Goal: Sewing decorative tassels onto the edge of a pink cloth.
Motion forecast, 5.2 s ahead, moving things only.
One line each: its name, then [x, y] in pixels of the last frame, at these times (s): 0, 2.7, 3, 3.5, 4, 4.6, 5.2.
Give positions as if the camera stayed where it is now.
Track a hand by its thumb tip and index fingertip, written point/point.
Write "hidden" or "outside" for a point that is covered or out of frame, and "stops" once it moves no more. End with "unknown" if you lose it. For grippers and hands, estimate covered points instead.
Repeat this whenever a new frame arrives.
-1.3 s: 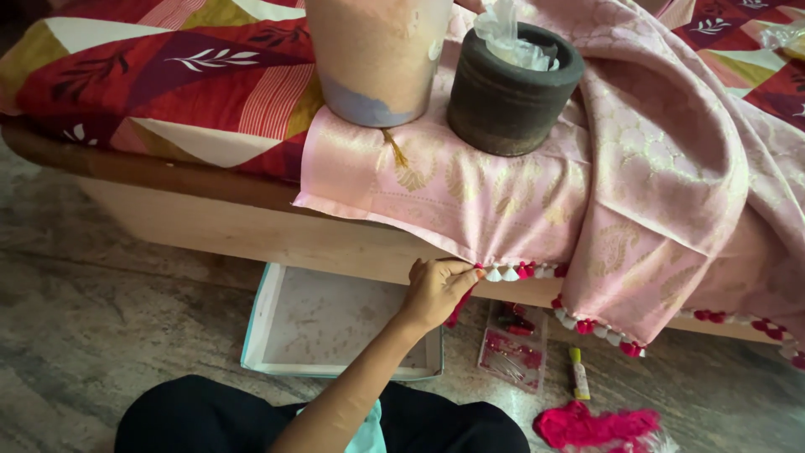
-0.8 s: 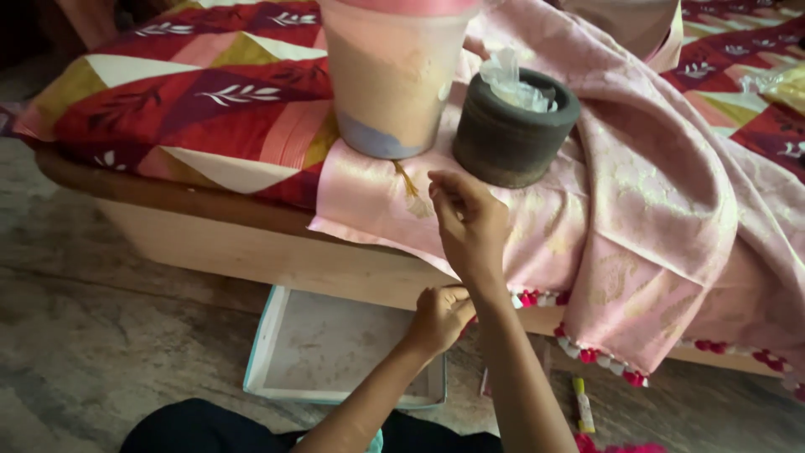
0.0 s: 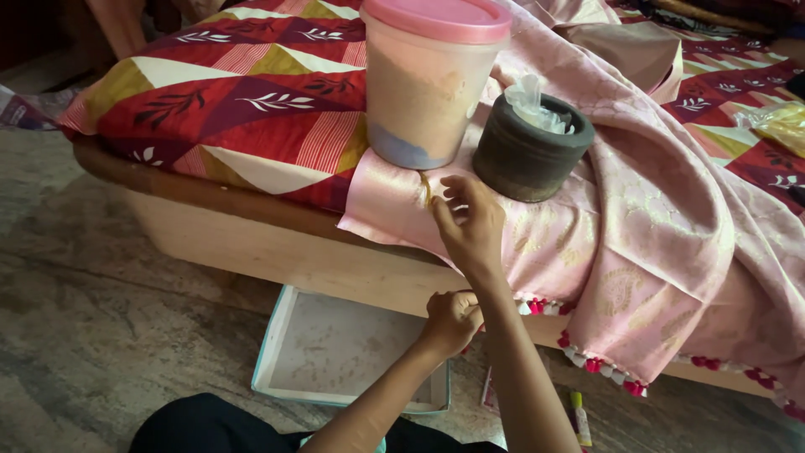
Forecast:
bright pink tassel thread bundle: hidden [489, 290] [490, 288] [492, 287] [487, 286] [473, 318] [482, 285]
thin gold thread: hidden outside outside hidden hidden [493, 291] [497, 282]
left hand: [484, 307]/[482, 322] [492, 291]/[491, 295] [493, 291]/[491, 294] [493, 290]/[493, 294] [490, 289]/[488, 291] [487, 290]/[492, 294] [486, 288]/[483, 290]
right hand: [439, 199]/[445, 187] outside [660, 448]/[644, 450] unknown

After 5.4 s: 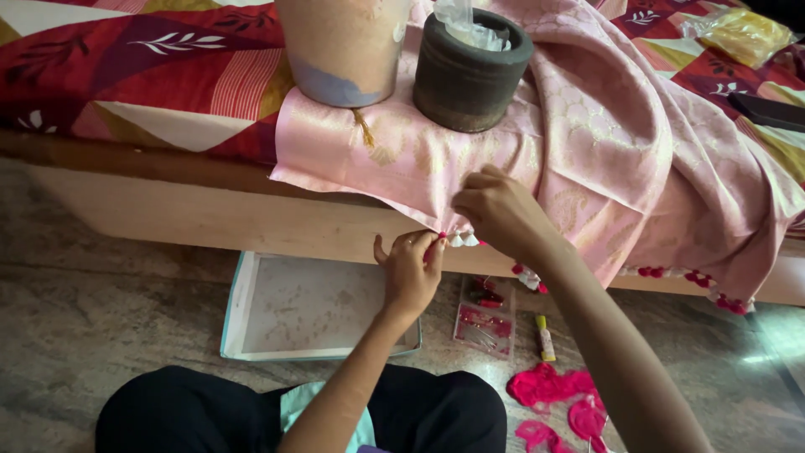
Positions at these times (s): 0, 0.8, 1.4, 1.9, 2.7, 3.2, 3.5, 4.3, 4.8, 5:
bright pink tassel thread bundle: [438, 245] [427, 258] [429, 257] [429, 259] [427, 258] [438, 244] [446, 244] [452, 274] [453, 251] [451, 261]
left hand: [444, 243]/[442, 243] [441, 244]/[440, 243] [445, 244]/[441, 241] [443, 245]/[442, 241] [443, 244]/[441, 241] [440, 249]/[441, 243] [447, 249]/[450, 250] [452, 245]/[452, 252] [457, 247]/[459, 252] [457, 253]/[445, 248]
right hand: [459, 212]/[458, 208] [453, 246]/[451, 235] [466, 242]/[450, 228] [454, 226]/[449, 218] [446, 225]/[429, 214] [462, 243]/[459, 235] [455, 259]/[453, 248] [467, 260]/[462, 250] [469, 245]/[459, 241] [461, 242]/[457, 239]

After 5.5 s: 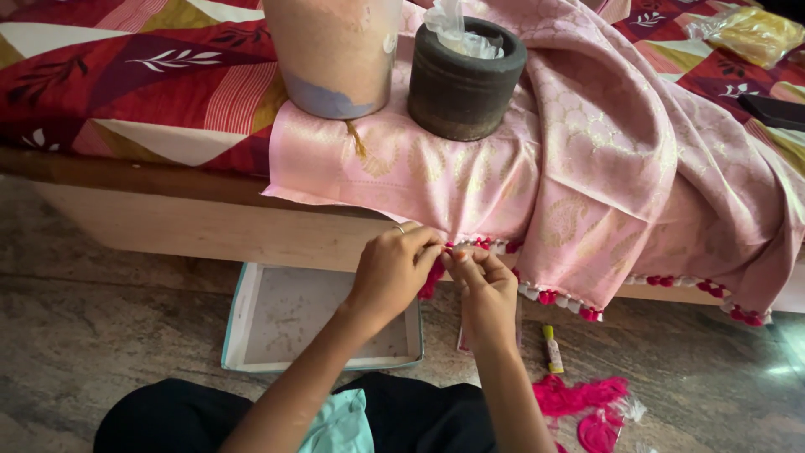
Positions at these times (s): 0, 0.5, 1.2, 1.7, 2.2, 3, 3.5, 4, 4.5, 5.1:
bright pink tassel thread bundle: [431, 278] [439, 275] [437, 274] [434, 277] [433, 283] [448, 258] [436, 281] [447, 269] [433, 281] [431, 267]
thin gold thread: hidden [443, 246] [430, 242] [427, 237] [446, 245] hidden hidden [454, 238] stops
left hand: [438, 245]/[438, 238] [447, 249]/[442, 242] [442, 243]/[444, 244] [438, 236]/[435, 236] [453, 246]/[452, 243] [449, 239]/[443, 231] [447, 238]/[445, 239] [437, 233]/[433, 234] [468, 231]/[465, 255] [429, 237]/[442, 239]
right hand: [465, 254]/[458, 253] [457, 257]/[462, 248] [461, 258]/[462, 252] [461, 254]/[459, 254] [459, 256]/[458, 256] [462, 244]/[460, 233] [454, 257]/[455, 245] [476, 250]/[481, 245] [479, 238]/[471, 235] [469, 255]/[469, 252]

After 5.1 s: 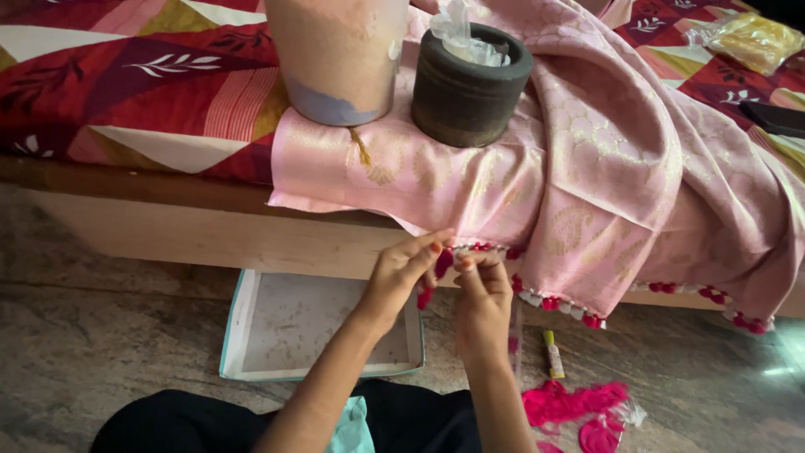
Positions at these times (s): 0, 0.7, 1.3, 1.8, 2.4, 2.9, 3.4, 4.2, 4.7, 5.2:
black-handled scissors: hidden hidden hidden hidden [553, 387] [484, 336] [479, 321] [479, 316] [491, 337] [518, 342]
bright pink tassel thread bundle: [435, 274] [434, 271] [434, 269] [433, 262] [427, 270] [425, 271] [422, 267] [425, 268] [434, 255] [436, 261]
thin gold thread: [453, 248] [442, 249] [435, 250] [431, 236] [434, 233] [431, 230] [428, 232] [429, 233] hidden hidden
left hand: [434, 245]/[447, 246] [445, 251]/[425, 255] [430, 256]/[427, 250] [423, 238]/[427, 240] [422, 238]/[426, 237] [421, 234]/[424, 235] [422, 234]/[423, 236] [421, 236]/[423, 237] [419, 241]/[412, 223] [442, 228]/[450, 229]
right hand: [474, 262]/[474, 260] [499, 411]/[503, 411] unknown

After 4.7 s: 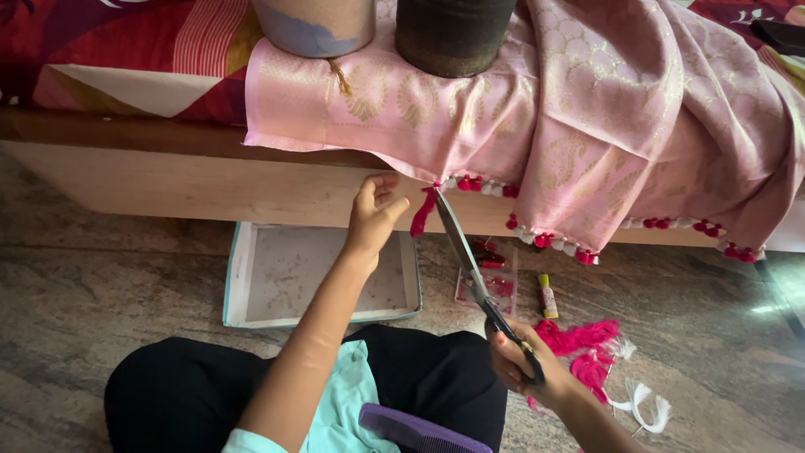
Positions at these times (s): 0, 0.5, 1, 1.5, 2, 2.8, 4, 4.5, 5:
black-handled scissors: [482, 294] [509, 298] [543, 271] [553, 254] [529, 234] [530, 238] [531, 240] [542, 302] hidden
bright pink tassel thread bundle: [423, 214] [424, 220] [422, 222] [418, 239] [422, 235] [419, 234] [419, 235] [397, 246] [398, 259]
left hand: [406, 199]/[399, 181] [429, 185]/[438, 185] [434, 184]/[444, 197] [432, 201]/[441, 209] [428, 205]/[441, 208] [427, 204]/[439, 209] [426, 204]/[437, 210] [403, 215]/[411, 220] [402, 230]/[414, 236]
right hand: [501, 336]/[501, 347] [533, 348]/[522, 357] [552, 319]/[564, 321] [560, 303]/[594, 282] [549, 278]/[562, 248] [543, 283]/[570, 258] [541, 282]/[570, 264] [542, 340]/[548, 323] unknown

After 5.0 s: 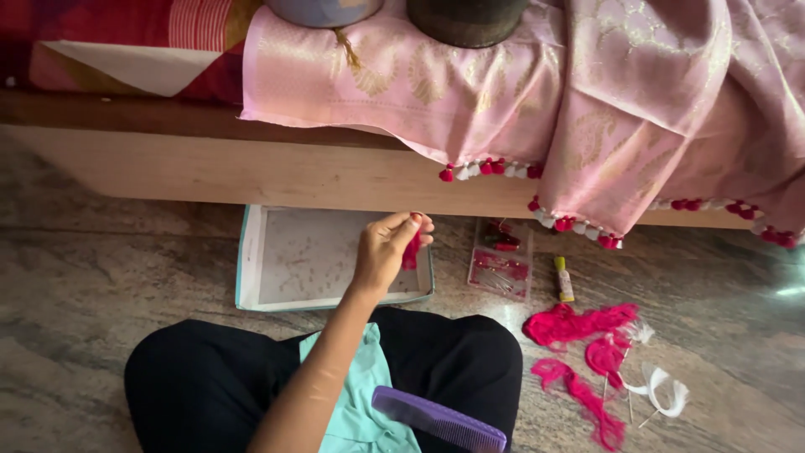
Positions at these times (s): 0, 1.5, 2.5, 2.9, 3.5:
bright pink tassel thread bundle: [411, 247] [441, 364] stops
left hand: [415, 216]/[428, 223] [431, 173]/[438, 173] [443, 184]/[442, 184] [429, 167]/[436, 168] [433, 168]/[431, 165]

